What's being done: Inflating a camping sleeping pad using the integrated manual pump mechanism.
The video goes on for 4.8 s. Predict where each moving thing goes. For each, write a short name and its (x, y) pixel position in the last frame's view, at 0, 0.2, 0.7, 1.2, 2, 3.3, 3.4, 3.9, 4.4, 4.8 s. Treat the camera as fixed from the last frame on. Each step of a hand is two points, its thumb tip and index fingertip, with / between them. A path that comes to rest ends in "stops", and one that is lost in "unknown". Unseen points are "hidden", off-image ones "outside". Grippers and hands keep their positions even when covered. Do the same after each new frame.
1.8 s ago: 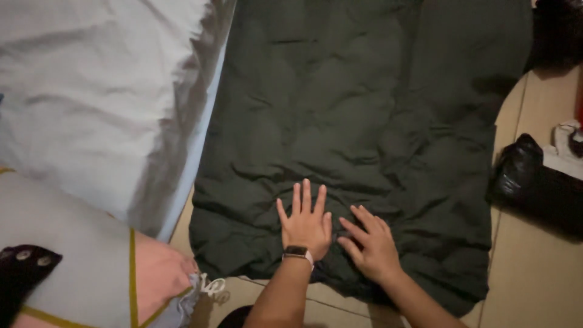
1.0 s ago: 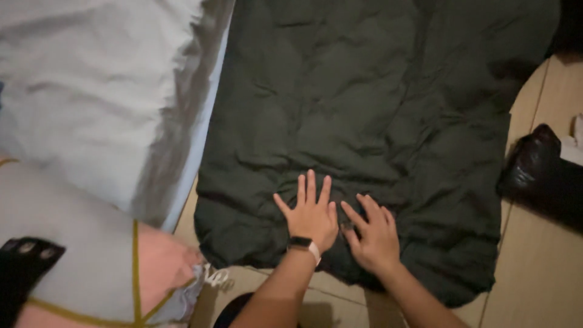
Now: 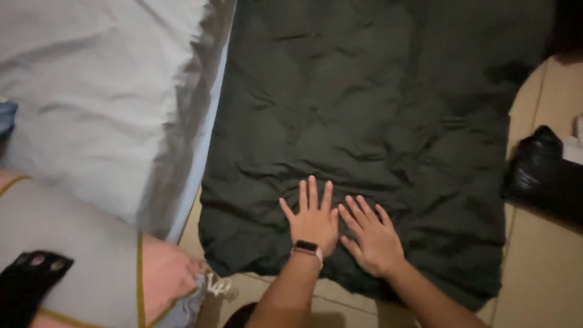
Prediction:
right hand: (343, 238)/(340, 205) (346, 248)/(341, 213) (349, 235)/(344, 211) (346, 227)/(344, 203) (344, 237)/(343, 206) (344, 237)/(341, 206) (344, 237)/(340, 206) (345, 233)/(339, 208) (353, 211)/(354, 186) (351, 210)/(353, 186)

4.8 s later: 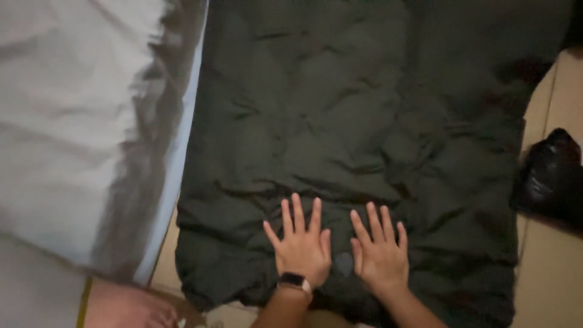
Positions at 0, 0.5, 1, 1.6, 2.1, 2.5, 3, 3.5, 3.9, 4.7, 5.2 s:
dark green inflatable sleeping pad: (357, 155) (356, 148) (352, 153) (351, 152) (354, 154) (355, 155) (358, 158) (360, 152) (356, 158) (361, 150) (356, 136)
left hand: (327, 231)/(315, 199) (320, 281)/(312, 269) (327, 268)/(318, 258) (334, 284)/(312, 261) (341, 292)/(321, 262) (342, 292)/(324, 261) (347, 277)/(315, 258) (343, 272)/(318, 255) (332, 248)/(323, 246) (333, 258)/(322, 252) (328, 251)/(323, 249)
right hand: (351, 235)/(352, 207) (362, 289)/(368, 287) (355, 284)/(362, 283) (355, 283)/(345, 253) (355, 279)/(344, 251) (353, 274)/(343, 253) (349, 268)/(346, 258) (353, 236)/(360, 244) (364, 225)/(364, 253) (360, 223)/(359, 255) (359, 231)/(360, 270)

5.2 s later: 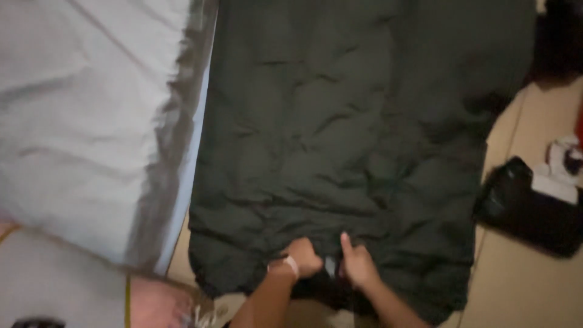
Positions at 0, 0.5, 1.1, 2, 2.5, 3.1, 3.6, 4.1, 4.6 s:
dark green inflatable sleeping pad: (344, 153) (344, 142) (348, 108) (351, 101) (345, 97) (345, 109) (347, 104) (349, 102) (346, 93)
left hand: (315, 257)/(311, 254) (316, 265)/(304, 261) (328, 165)/(323, 159) (324, 180)/(317, 181) (320, 193)/(314, 192) (319, 191)/(312, 191) (316, 185)/(305, 187) (318, 187)/(311, 190) (312, 202)/(306, 201)
right hand: (343, 238)/(343, 271) (338, 249)/(345, 272) (348, 169)/(348, 158) (348, 170)/(349, 173) (348, 179)/(346, 171) (337, 193)/(340, 183) (341, 187)/(348, 203) (345, 205)/(349, 209) (345, 207)/(349, 215)

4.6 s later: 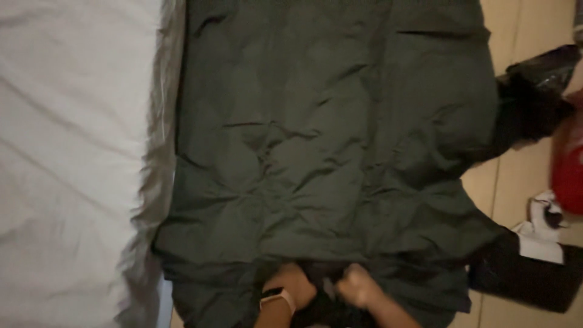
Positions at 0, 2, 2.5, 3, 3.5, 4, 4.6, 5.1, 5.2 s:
dark green inflatable sleeping pad: (323, 159) (325, 137) (327, 135) (333, 138) (326, 185) (348, 235) outside hidden hidden
right hand: (339, 286)/(344, 294) (330, 217)/(328, 186) (324, 220)/(323, 190) (321, 220)/(321, 190) (319, 236)/(324, 205) outside outside outside outside

